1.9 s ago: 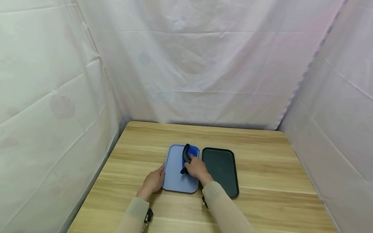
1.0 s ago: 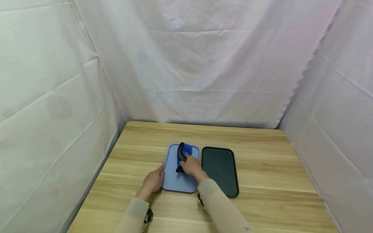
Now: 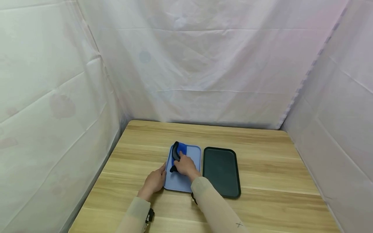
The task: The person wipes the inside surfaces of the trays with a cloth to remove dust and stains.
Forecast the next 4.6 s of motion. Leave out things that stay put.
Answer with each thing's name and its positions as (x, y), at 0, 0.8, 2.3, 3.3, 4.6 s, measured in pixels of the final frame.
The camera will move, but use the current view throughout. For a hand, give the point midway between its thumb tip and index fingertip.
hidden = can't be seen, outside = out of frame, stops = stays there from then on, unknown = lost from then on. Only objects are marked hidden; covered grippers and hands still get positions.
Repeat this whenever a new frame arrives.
blue scrub brush with black handle: (178, 155) (176, 157) (174, 166) (173, 169) (184, 170)
right hand: (178, 156) (176, 159) (172, 169) (172, 172) (183, 173)

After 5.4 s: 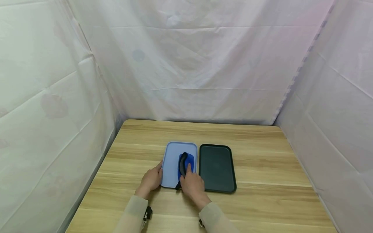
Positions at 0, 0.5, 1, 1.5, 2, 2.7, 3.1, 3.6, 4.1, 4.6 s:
blue scrub brush with black handle: (185, 168) (186, 168) (187, 165) (188, 160) (188, 156) (187, 155) (184, 154) (180, 154) (176, 154) (173, 154)
right hand: (185, 170) (186, 171) (187, 168) (188, 163) (188, 158) (187, 157) (184, 156) (179, 156) (176, 156) (173, 156)

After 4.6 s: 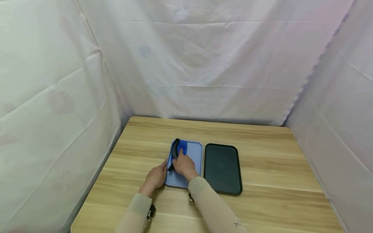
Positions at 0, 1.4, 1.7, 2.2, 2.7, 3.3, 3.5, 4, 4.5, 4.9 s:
blue scrub brush with black handle: (178, 153) (176, 162) (175, 164) (175, 165) (180, 165) (186, 166) (188, 167) stops
right hand: (177, 154) (175, 164) (174, 167) (175, 168) (179, 168) (186, 169) (188, 170) (190, 170) stops

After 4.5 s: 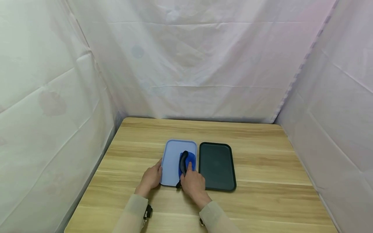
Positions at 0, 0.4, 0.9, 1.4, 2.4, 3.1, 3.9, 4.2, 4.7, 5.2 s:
blue scrub brush with black handle: (186, 166) (186, 166) (186, 163) (192, 161) (212, 162) (218, 160) (219, 157) (219, 157) (218, 157) (215, 156)
left hand: (161, 164) (160, 164) (160, 163) (169, 161) (197, 173) (199, 177) (199, 179) stops
right hand: (186, 169) (186, 169) (185, 165) (192, 163) (213, 163) (219, 162) (219, 156) (217, 157) (216, 156) (212, 156)

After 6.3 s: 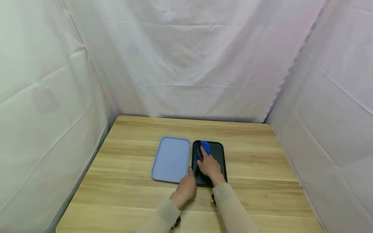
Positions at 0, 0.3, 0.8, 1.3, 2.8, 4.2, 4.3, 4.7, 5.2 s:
blue scrub brush with black handle: (202, 154) (201, 155) (201, 157) (200, 160) (210, 163) (215, 162) (215, 163) (215, 161) (214, 157)
right hand: (199, 154) (198, 154) (198, 157) (197, 161) (207, 164) (213, 163) (213, 164) (213, 162) (213, 157)

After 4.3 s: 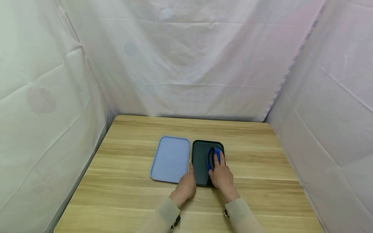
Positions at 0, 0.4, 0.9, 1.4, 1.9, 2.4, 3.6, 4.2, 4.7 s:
blue scrub brush with black handle: (214, 162) (215, 161) (214, 157) (214, 153) (211, 153) (207, 152) (201, 155) (201, 159) (201, 162)
right hand: (213, 163) (213, 162) (213, 157) (212, 153) (210, 152) (204, 152) (199, 155) (198, 159) (198, 162)

